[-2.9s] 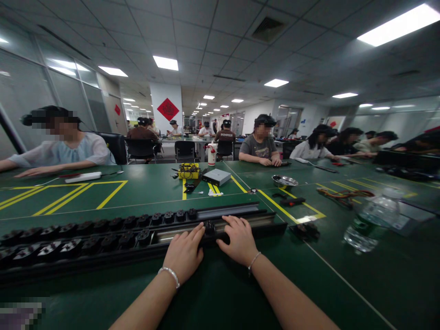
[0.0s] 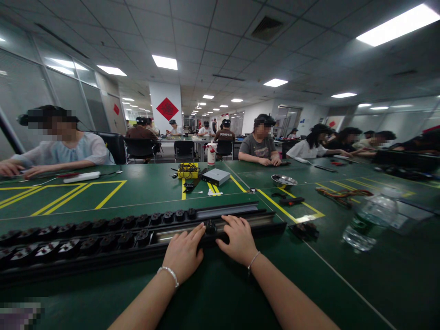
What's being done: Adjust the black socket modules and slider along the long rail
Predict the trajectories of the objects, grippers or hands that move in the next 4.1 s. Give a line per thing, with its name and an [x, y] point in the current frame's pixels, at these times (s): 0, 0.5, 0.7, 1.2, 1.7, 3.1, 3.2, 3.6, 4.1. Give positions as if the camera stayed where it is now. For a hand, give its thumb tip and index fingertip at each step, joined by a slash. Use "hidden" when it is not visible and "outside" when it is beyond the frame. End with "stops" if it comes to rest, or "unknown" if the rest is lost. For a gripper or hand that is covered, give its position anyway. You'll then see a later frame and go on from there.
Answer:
right hand: [218, 240]/[223, 235] [218, 240]/[222, 234] [219, 233]/[222, 221] [209, 238]/[206, 223] [210, 241]/[204, 225] [211, 235]/[205, 225] [210, 233]/[206, 221] [209, 228]/[209, 218] [209, 228]/[208, 219]

